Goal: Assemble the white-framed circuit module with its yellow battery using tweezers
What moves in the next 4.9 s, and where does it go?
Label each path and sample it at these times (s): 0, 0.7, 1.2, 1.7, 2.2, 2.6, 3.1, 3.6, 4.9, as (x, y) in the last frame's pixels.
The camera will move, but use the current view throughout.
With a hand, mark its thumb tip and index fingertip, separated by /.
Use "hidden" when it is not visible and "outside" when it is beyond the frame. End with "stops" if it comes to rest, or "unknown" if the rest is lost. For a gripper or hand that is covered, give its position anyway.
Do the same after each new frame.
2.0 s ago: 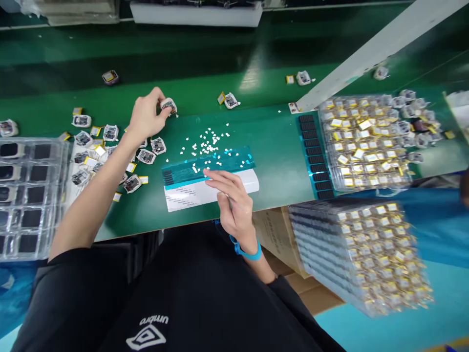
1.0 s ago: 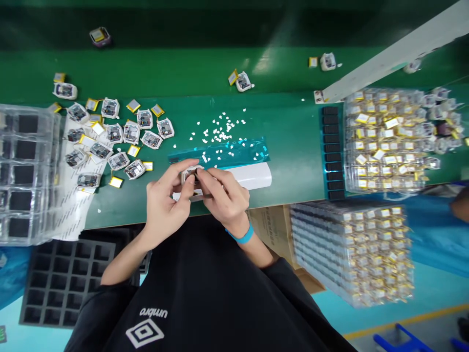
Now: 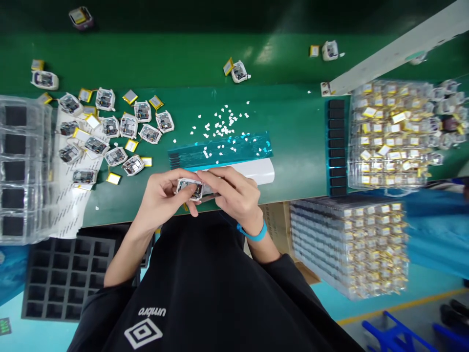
white-framed circuit module with yellow battery: (189, 190) (187, 181) (188, 183) (189, 189) (191, 196) (192, 190) (198, 192) (198, 191) (196, 187)
metal tweezers: (209, 197) (223, 174) (203, 192) (202, 202) (215, 203) (222, 175) (242, 179) (239, 185) (234, 180)
left hand: (207, 186)/(202, 184) (204, 176)/(187, 173) (202, 177)/(185, 174) (201, 184)/(186, 183) (193, 191)/(185, 196) (198, 193)/(194, 184) (201, 190)/(208, 189) (200, 190)/(203, 187) (204, 197)/(204, 174)
right hand: (215, 178)/(197, 176) (221, 162)/(203, 155) (209, 175)/(192, 168) (211, 187)/(188, 180) (200, 189)/(188, 187) (198, 183)/(199, 190) (243, 169)/(231, 192) (232, 178)/(222, 188) (224, 177)/(220, 183)

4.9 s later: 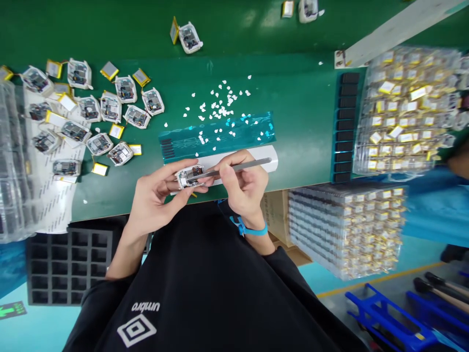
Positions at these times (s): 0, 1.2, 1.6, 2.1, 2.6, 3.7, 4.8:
white-framed circuit module with yellow battery: (190, 177) (181, 182) (167, 167) (166, 166) (66, 145) (157, 167) (175, 169)
metal tweezers: (232, 168) (234, 166) (196, 138) (193, 145) (217, 138) (203, 214) (232, 222)
left hand: (198, 188)/(199, 163) (180, 182)/(185, 169) (169, 166)/(170, 169) (168, 164)/(169, 169) (85, 152)/(73, 151) (163, 170)/(150, 178) (192, 179)/(176, 168)
right hand: (220, 165)/(216, 172) (229, 161)/(219, 170) (180, 142)/(172, 145) (180, 142)/(170, 141) (213, 142)/(195, 132) (182, 201)/(175, 200) (203, 209)/(189, 202)

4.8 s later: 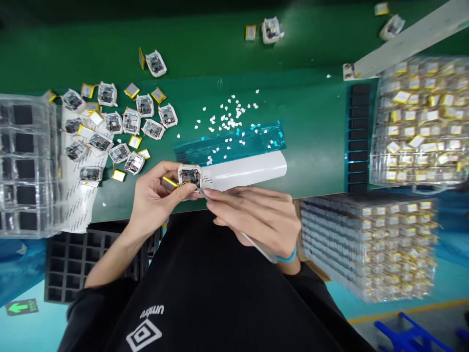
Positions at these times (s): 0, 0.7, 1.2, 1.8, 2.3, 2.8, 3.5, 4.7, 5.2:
white-framed circuit module with yellow battery: (190, 177) (83, 54) (83, 54) (83, 54) (83, 54) (83, 54) (83, 54) (83, 54) hidden
white-framed circuit module with yellow battery: (155, 64) (149, 67) (199, 137) (193, 181) (192, 190) (191, 184) (193, 193) (199, 194) (190, 191)
metal tweezers: (240, 228) (252, 202) (246, 168) (224, 215) (236, 198) (243, 172) hidden (232, 187) (242, 193)
left hand: (203, 186)/(188, 175) (139, 19)/(135, 47) (211, 134)/(198, 122) (194, 177)/(197, 163) (205, 186)/(206, 182) (202, 177)/(202, 168) (199, 188)/(202, 184) (204, 193)/(204, 190) (191, 191)/(197, 188)
right hand: (212, 215)/(200, 207) (237, 193)/(226, 186) (218, 159)/(222, 148) (209, 179)/(198, 181) (210, 178)/(202, 177) (224, 158)/(211, 147) (219, 184)/(202, 182) (201, 188)/(198, 187) (243, 172)/(217, 194)

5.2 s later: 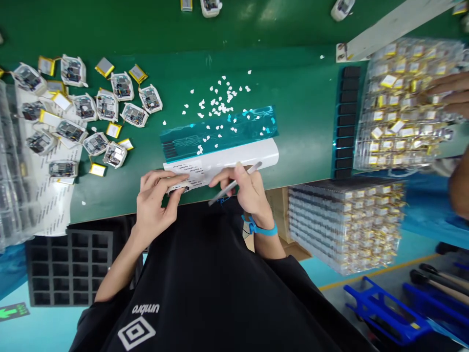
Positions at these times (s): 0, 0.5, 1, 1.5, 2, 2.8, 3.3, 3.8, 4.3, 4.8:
white-framed circuit module with yellow battery: (180, 185) (186, 191) (187, 186) (187, 180) (188, 183) (187, 184) (165, 166) (168, 155) (165, 183) (172, 156)
metal tweezers: (234, 184) (232, 161) (231, 157) (240, 169) (230, 168) (228, 166) (203, 140) (200, 141) (200, 142) (208, 187)
left hand: (181, 185)/(188, 181) (187, 192)/(196, 190) (188, 185)/(197, 182) (189, 182)/(191, 165) (198, 195)/(198, 166) (196, 196)/(201, 168) (165, 169)/(171, 157) (166, 158)/(172, 153) (165, 176)/(178, 174) (170, 155)/(165, 161)
right hand: (236, 162)/(209, 186) (233, 147)/(216, 158) (233, 146)/(217, 161) (246, 159)/(223, 167) (233, 157)/(213, 171) (226, 156)/(207, 168) (197, 140)/(184, 144) (188, 141)/(178, 144) (192, 140)/(169, 132) (212, 191)/(192, 191)

